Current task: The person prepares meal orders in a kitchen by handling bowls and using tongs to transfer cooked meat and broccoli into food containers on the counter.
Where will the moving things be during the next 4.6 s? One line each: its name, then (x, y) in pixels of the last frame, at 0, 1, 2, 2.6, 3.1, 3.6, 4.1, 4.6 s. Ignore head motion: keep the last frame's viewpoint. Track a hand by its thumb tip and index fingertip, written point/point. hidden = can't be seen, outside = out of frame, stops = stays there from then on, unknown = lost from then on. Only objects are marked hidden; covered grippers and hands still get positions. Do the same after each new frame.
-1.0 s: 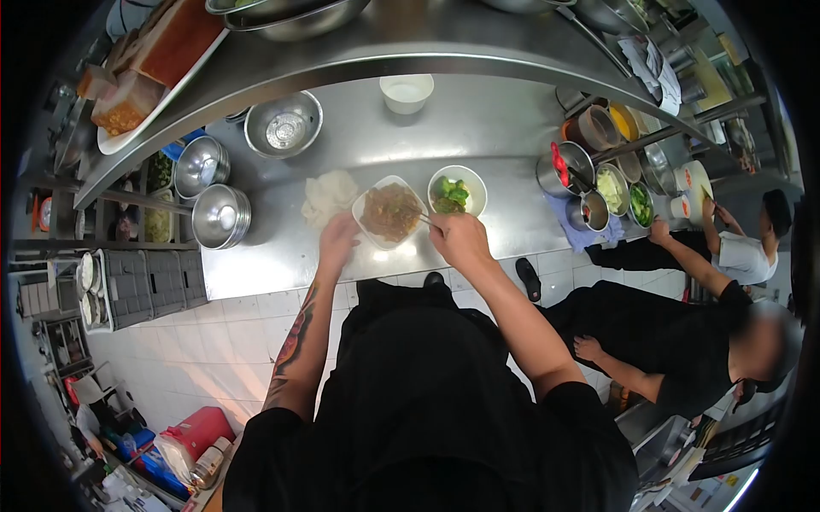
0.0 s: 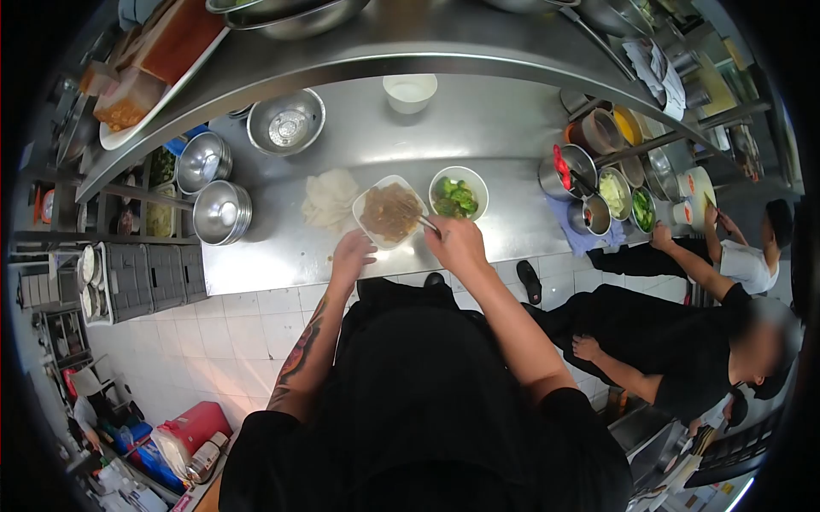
white square dish: (388, 212) (388, 212) (389, 214) (388, 214) (420, 190) (469, 175) (479, 167) (486, 164)
metal tongs: (427, 223) (465, 214) (413, 219) (446, 227) (493, 198) (492, 207) (508, 211) (499, 187)
portion of cooked brown meat: (389, 211) (389, 211) (389, 215) (388, 214) (420, 187) (459, 192) (469, 190) (468, 200)
left hand: (365, 237)/(366, 227) (369, 241)/(369, 232) (379, 242)/(376, 235) (377, 241)/(373, 232) (378, 191)/(387, 177) (430, 165)/(445, 143) (440, 162)/(463, 136) (445, 159)/(466, 134)
right hand: (429, 228)/(432, 225) (478, 226)/(479, 226) (425, 228)/(425, 228) (459, 241)/(462, 232) (491, 197)/(488, 181) (501, 220)/(502, 216) (516, 227)/(519, 220) (513, 209)/(514, 197)

